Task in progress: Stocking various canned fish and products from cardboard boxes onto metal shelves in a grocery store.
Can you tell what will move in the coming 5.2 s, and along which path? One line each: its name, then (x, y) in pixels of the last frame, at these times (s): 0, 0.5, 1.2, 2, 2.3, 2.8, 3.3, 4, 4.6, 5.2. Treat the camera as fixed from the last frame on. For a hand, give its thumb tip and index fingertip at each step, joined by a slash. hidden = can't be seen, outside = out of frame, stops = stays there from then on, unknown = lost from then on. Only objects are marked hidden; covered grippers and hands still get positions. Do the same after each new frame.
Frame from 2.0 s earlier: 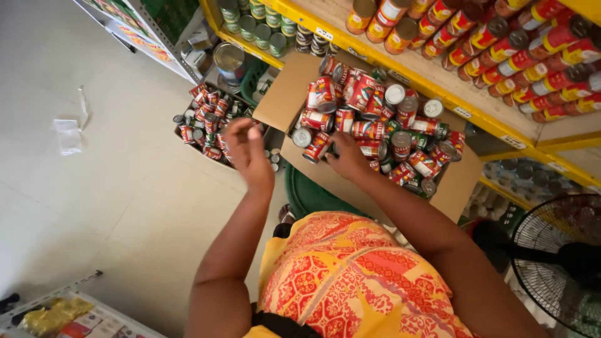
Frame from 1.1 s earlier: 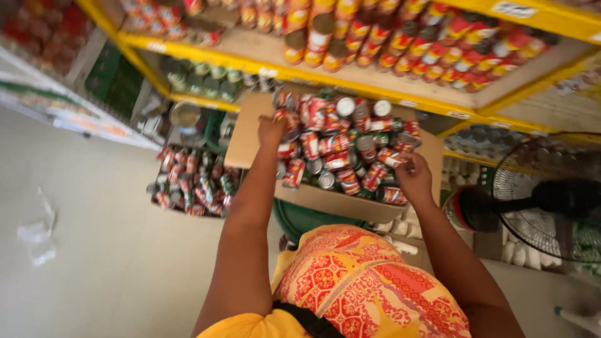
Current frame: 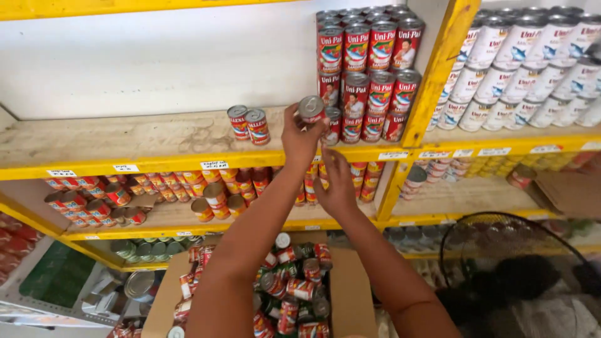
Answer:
red Uni-Pak sardine can: (312, 112) (332, 95) (334, 92) hidden hidden hidden (317, 89) stops
red Uni-Pak sardine can: (213, 263) (213, 263) (213, 263) (213, 263) (213, 263) (206, 261) (238, 238) (379, 49) (393, 43) (396, 50)
left hand: (326, 122)/(301, 107) (344, 105)/(319, 92) (334, 113)/(324, 110) (294, 157)/(291, 144) (209, 208)/(208, 203) (224, 263)/(200, 257) (243, 249)/(234, 236) (358, 107)/(359, 81) (361, 120)/(361, 85) (332, 143)/(329, 109)
right hand: (315, 178)/(322, 150) (323, 152)/(337, 120) (326, 149)/(342, 112) (336, 182)/(341, 160) (303, 227)/(302, 213) (267, 259)/(264, 248) (257, 240)/(262, 216) (372, 63)/(384, 32) (396, 57)/(405, 40) (408, 65)/(410, 38)

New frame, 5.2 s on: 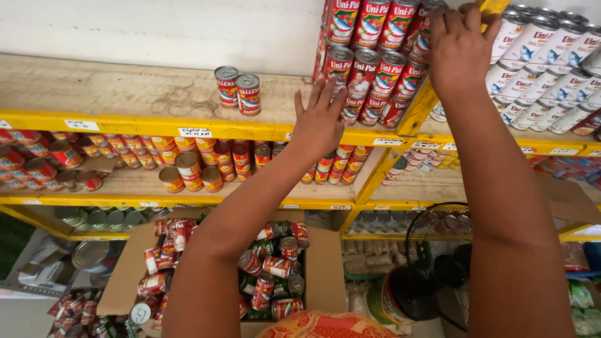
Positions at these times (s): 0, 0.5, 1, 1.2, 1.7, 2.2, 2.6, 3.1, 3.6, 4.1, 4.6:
red Uni-Pak sardine can: (182, 235) (182, 235) (182, 235) (182, 233) (178, 223) (223, 155) (368, 71) (398, 32) (395, 29) (389, 27) (384, 25)
left hand: (340, 127)/(343, 90) (234, 153)/(218, 123) (169, 220)/(164, 210) (180, 227)/(176, 218) (177, 213)/(176, 212) (224, 159)/(202, 135) (372, 78)/(351, 51) (406, 37)/(379, 10) (394, 43)/(375, 11) (381, 47)/(365, 18) (373, 56)/(359, 23)

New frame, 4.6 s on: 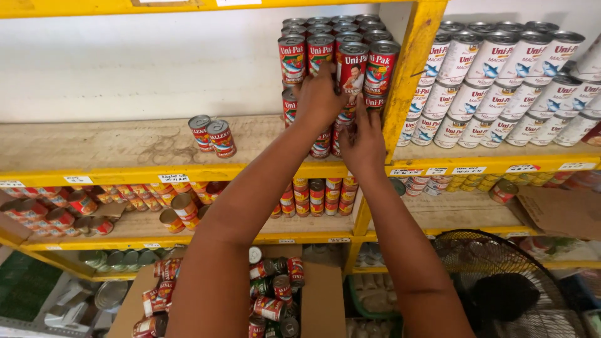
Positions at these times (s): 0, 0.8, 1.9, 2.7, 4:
left hand: (350, 97)/(332, 68) (252, 215)/(248, 202) outside outside outside
right hand: (344, 129)/(362, 94) (321, 260)/(323, 241) (307, 330)/(307, 320) (328, 325)/(328, 316) (272, 325)/(273, 306)

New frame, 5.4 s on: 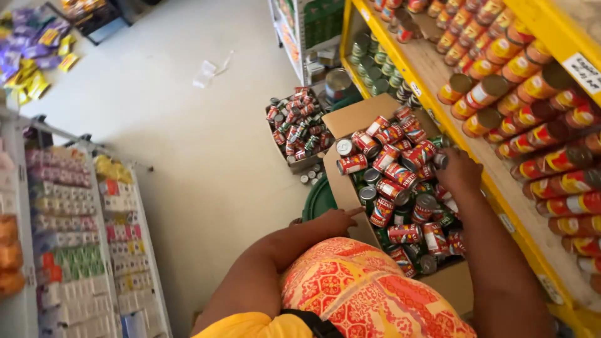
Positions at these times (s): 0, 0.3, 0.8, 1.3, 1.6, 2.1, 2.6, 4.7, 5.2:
red Sallenas sardine can: (436, 163) (447, 164) (473, 202) (549, 215) (554, 232) (461, 225) (451, 213) (455, 201) (455, 201)
left hand: (346, 237)/(357, 227) (349, 237)/(359, 228) (381, 233)/(388, 228) (540, 231)/(539, 215) (551, 222)/(555, 212) (426, 111)/(427, 109) (380, 100)/(382, 101) (377, 115)/(386, 103) (369, 123)/(376, 121)
right hand: (437, 171)/(443, 152) (445, 173)/(456, 154) (492, 221)/(496, 199) (581, 246)/(565, 220) (572, 259)/(566, 243) (459, 236)/(473, 234) (448, 227)/(464, 224) unknown

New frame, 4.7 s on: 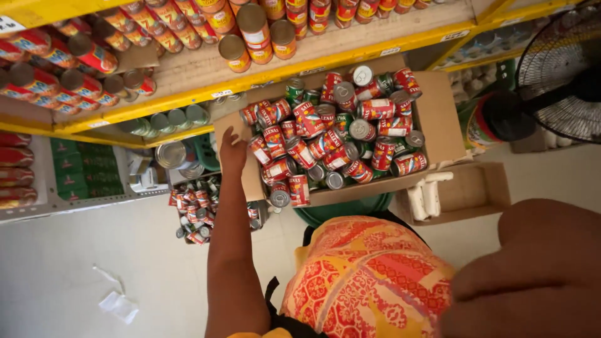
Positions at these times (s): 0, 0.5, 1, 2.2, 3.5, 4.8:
red Uni-Pak sardine can: (279, 170) (279, 170) (280, 167) (357, 112) outside outside
left hand: (243, 142)/(230, 128) (259, 161)/(257, 153) (293, 168)/(269, 154) (342, 108)/(354, 104) outside outside

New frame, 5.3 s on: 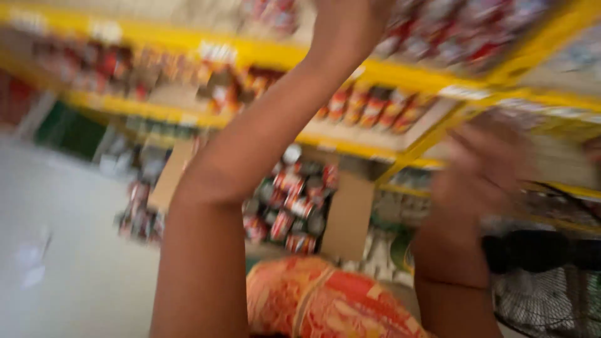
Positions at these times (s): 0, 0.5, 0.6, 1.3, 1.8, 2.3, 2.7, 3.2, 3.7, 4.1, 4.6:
red Sallenas sardine can: hidden hidden (168, 211) (185, 210) (194, 204) (181, 212) (180, 212) (170, 222) hidden hidden hidden
red Uni-Pak sardine can: hidden (254, 209) (254, 209) (254, 209) (254, 209) (254, 209) (244, 216) (264, 223) (354, 64) outside outside
right hand: (473, 132)/(482, 139) (338, 178)/(332, 181) (324, 184)/(316, 187) (265, 204)/(261, 202) (263, 207)/(263, 203) (260, 221)/(262, 216) (244, 228)/(255, 228) (272, 236)/(289, 229) (337, 148)/(354, 121) (393, 44)/outside (396, 39)/outside

